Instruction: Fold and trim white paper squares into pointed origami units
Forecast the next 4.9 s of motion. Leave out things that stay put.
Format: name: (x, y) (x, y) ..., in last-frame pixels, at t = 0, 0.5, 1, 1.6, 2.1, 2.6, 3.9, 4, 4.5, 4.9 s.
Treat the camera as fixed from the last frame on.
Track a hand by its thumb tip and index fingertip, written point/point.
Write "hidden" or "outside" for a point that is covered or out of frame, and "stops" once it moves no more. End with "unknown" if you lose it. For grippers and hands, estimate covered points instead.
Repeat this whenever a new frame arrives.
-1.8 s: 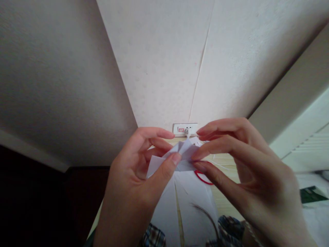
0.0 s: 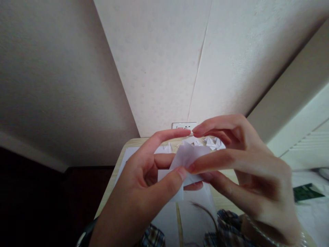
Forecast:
folded white paper origami unit: (183, 165) (185, 161) (185, 161) (182, 161) (182, 166) (182, 163) (182, 157) (182, 157) (185, 160) (185, 158)
left hand: (196, 161)/(194, 134) (200, 155)/(191, 133) (199, 155)/(190, 134) (196, 154)/(187, 132) (203, 166)/(188, 130) (196, 156)/(182, 131) (195, 154)/(176, 132) (197, 154)/(177, 132) (189, 152)/(178, 134) (187, 156)/(179, 137)
right hand: (199, 164)/(191, 179) (195, 160)/(202, 163) (200, 158)/(203, 165) (199, 158)/(200, 168) (203, 160)/(198, 171) (204, 157)/(198, 164) (185, 158)/(194, 162) (187, 155)/(197, 165) (193, 149)/(200, 167) (195, 157)/(198, 162)

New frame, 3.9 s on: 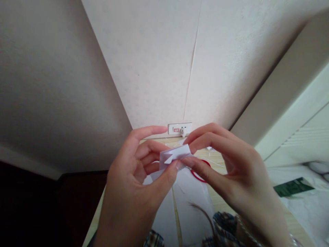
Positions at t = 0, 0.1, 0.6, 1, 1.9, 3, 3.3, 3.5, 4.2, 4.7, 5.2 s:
folded white paper origami unit: (175, 158) (174, 158) (178, 161) (178, 158) (182, 163) (172, 160) (172, 170) (173, 162) (178, 165) (182, 157) (182, 159)
left hand: (187, 154)/(168, 133) (189, 154)/(169, 133) (182, 152)/(170, 135) (180, 156)/(171, 137) (185, 158)/(172, 132) (175, 157)/(169, 131) (181, 168)/(180, 138) (179, 160)/(173, 134) (183, 162)/(178, 135) (181, 169)/(178, 132) (181, 159)/(176, 137)
right hand: (177, 159)/(187, 162) (179, 155)/(190, 165) (186, 149)/(193, 167) (186, 157)/(190, 162) (184, 154)/(204, 174) (181, 163)/(185, 165) (180, 158)/(185, 164) (183, 162)/(192, 171) (176, 172)/(182, 165) (181, 158)/(183, 160) (178, 160)/(185, 160)

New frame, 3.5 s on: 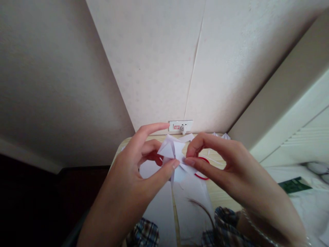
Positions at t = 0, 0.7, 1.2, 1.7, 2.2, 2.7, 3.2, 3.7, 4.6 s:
folded white paper origami unit: (174, 158) (178, 160) (183, 153) (183, 155) (181, 155) (179, 156) (178, 160) (176, 163) (176, 157)
left hand: (180, 156)/(174, 130) (184, 158)/(179, 131) (181, 165)/(180, 128) (182, 154)/(177, 132) (181, 152)/(179, 135) (181, 153)/(180, 134) (185, 154)/(179, 131) (185, 157)/(184, 136) (183, 156)/(182, 132)
right hand: (183, 158)/(193, 167) (176, 168)/(182, 161) (182, 154)/(184, 156) (179, 156)/(185, 156) (187, 155)/(194, 154) (187, 153)/(190, 162) (187, 154)/(188, 157) (187, 155)/(191, 166) (187, 153)/(184, 159)

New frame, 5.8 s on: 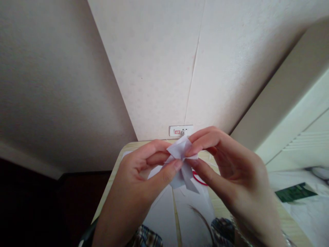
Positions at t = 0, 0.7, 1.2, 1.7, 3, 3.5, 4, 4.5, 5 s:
folded white paper origami unit: (182, 159) (184, 166) (187, 165) (188, 169) (188, 170) (184, 164) (189, 167) stops
left hand: (191, 162)/(188, 154) (193, 164)/(191, 155) (197, 162)/(192, 160) (200, 166)/(192, 159) (201, 167)/(195, 161) (190, 160)/(191, 160) (196, 165)/(198, 166) (201, 168)/(199, 164) (195, 161)/(191, 165)
right hand: (187, 155)/(190, 163) (189, 156)/(190, 165) (189, 161)/(193, 165) (191, 156)/(196, 164) (192, 155)/(193, 163) (203, 155)/(199, 143) (188, 160)/(195, 163) (191, 158)/(197, 161) (189, 155)/(193, 162)

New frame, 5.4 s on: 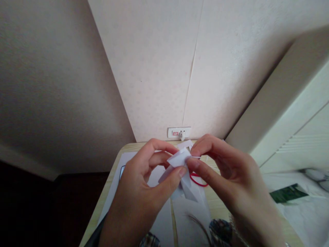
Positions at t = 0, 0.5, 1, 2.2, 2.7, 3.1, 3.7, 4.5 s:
folded white paper origami unit: (182, 169) (179, 171) (176, 166) (168, 156) (168, 157) (170, 156) (165, 158) (166, 161)
left hand: (189, 166)/(177, 159) (192, 170)/(178, 158) (183, 163)/(180, 162) (175, 158)/(172, 150) (173, 155)/(173, 150) (178, 155)/(175, 146) (174, 155)/(164, 156) (176, 157)/(161, 162)
right hand: (182, 158)/(190, 169) (178, 161)/(186, 171) (183, 150)/(190, 171) (190, 160)/(185, 162) (186, 163)/(186, 168) (192, 160)/(194, 166) (186, 161)/(185, 167) (185, 164)/(187, 171)

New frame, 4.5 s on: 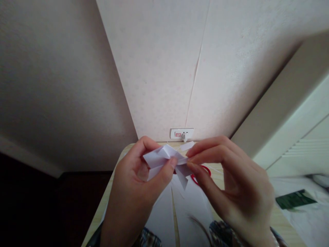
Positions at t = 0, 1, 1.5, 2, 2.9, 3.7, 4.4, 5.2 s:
left hand: (179, 158)/(164, 162) (184, 157)/(172, 161) (183, 160)/(168, 166) (182, 159)/(169, 163) (181, 156)/(167, 162) (180, 158)/(168, 163) (180, 156)/(172, 157) (181, 158)/(172, 144)
right hand: (188, 165)/(189, 172) (191, 159)/(196, 172) (192, 158)/(194, 169) (192, 156)/(198, 167) (190, 157)/(199, 168) (184, 160)/(192, 167) (184, 155)/(195, 169) (176, 163)/(183, 173)

